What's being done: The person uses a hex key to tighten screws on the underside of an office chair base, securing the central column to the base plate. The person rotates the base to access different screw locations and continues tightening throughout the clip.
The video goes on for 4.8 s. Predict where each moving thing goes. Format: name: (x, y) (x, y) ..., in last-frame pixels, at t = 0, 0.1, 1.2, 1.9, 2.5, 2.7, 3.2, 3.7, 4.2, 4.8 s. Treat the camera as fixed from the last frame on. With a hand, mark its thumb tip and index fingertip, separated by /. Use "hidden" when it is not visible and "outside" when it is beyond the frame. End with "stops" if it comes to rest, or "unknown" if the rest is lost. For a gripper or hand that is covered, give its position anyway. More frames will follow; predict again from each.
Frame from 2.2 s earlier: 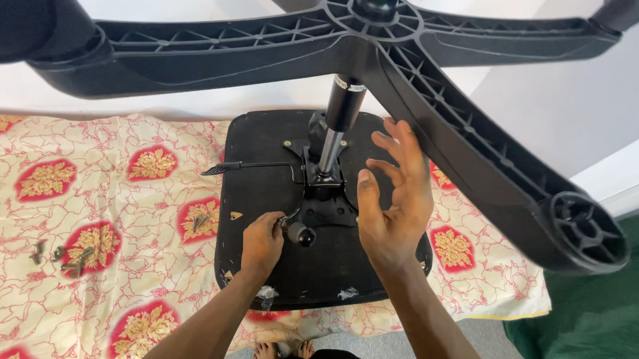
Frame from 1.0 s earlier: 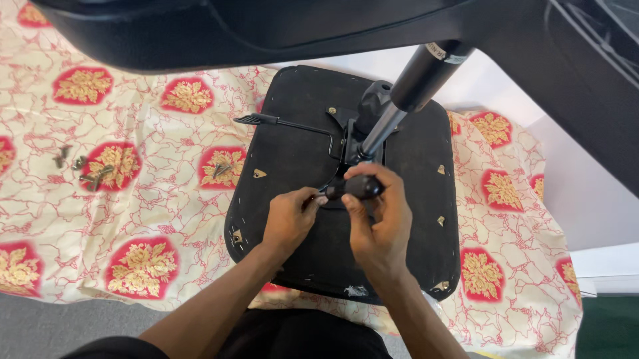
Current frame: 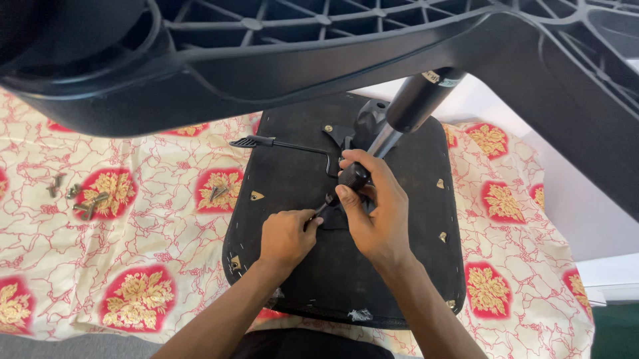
right hand: (339, 186)/(347, 153) (345, 188)/(342, 157) (340, 162)/(328, 170) (316, 189)/(346, 166) (332, 186)/(351, 169) (336, 181)/(350, 167) (340, 183)/(335, 152) (328, 178)/(346, 152) (321, 186)/(334, 162) (322, 187)/(339, 170)

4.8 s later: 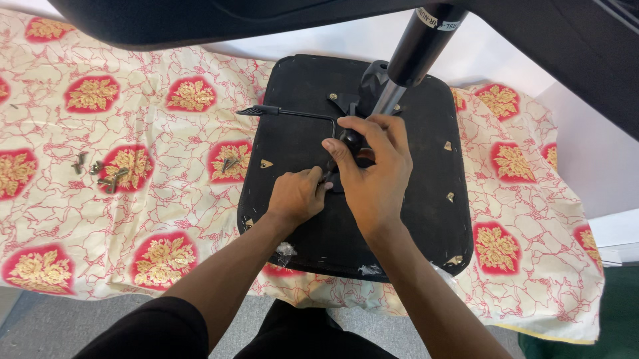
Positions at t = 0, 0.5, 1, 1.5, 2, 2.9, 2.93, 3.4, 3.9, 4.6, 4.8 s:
right hand: (326, 141)/(341, 122) (331, 141)/(344, 120) (338, 133)/(345, 106) (326, 135)/(341, 114) (316, 140)/(337, 118) (325, 131)/(336, 108) (328, 132)/(337, 109) (322, 140)/(340, 123) (329, 143)/(341, 123) (316, 144)/(336, 119) (319, 136)/(338, 118)

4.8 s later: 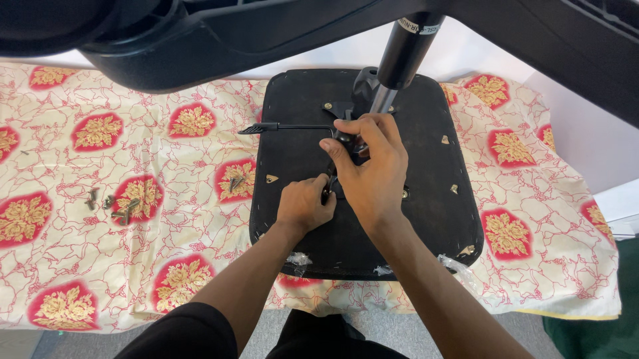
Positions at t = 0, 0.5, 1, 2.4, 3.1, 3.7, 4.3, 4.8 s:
right hand: (322, 143)/(338, 124) (320, 150)/(339, 128) (336, 147)/(342, 121) (335, 142)/(333, 120) (339, 144)/(343, 119) (336, 144)/(348, 120) (333, 145)/(353, 127) (351, 141)/(356, 119)

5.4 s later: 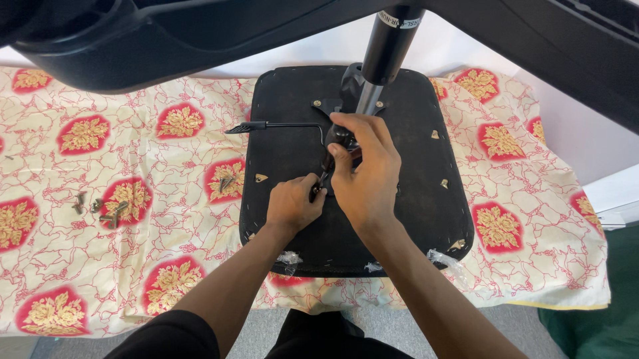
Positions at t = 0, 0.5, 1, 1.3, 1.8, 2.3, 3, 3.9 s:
right hand: (330, 144)/(334, 118) (311, 142)/(324, 125) (309, 145)/(325, 126) (320, 142)/(327, 125) (308, 154)/(321, 126) (318, 145)/(321, 118) (324, 133)/(337, 113) (326, 137)/(336, 111)

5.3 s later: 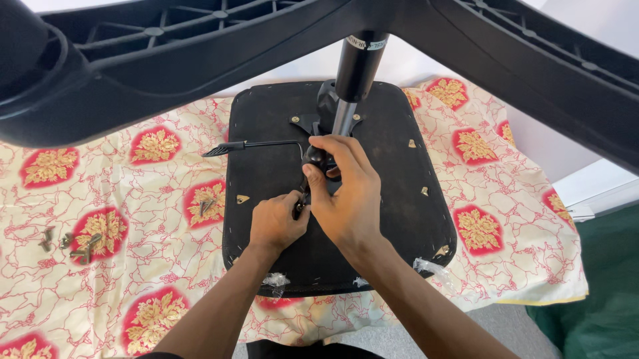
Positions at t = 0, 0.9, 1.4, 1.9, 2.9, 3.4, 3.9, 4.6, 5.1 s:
right hand: (308, 165)/(313, 140) (289, 176)/(300, 152) (297, 174)/(305, 147) (311, 166)/(317, 139) (285, 180)/(299, 155) (311, 168)/(316, 143) (299, 171)/(301, 148) (302, 171)/(308, 145) (284, 172)/(300, 154)

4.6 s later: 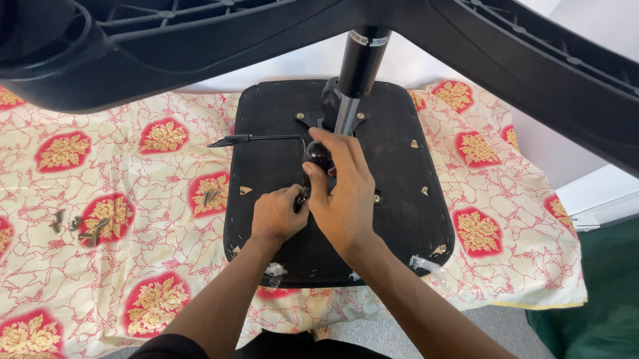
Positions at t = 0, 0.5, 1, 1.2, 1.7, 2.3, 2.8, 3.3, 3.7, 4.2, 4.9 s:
right hand: (306, 163)/(313, 137) (288, 164)/(305, 146) (297, 161)/(306, 140) (291, 161)/(307, 145) (294, 164)/(308, 142) (291, 165)/(301, 142) (301, 163)/(305, 137) (299, 163)/(305, 142) (292, 166)/(306, 142) (296, 161)/(305, 141) (295, 164)/(307, 135)

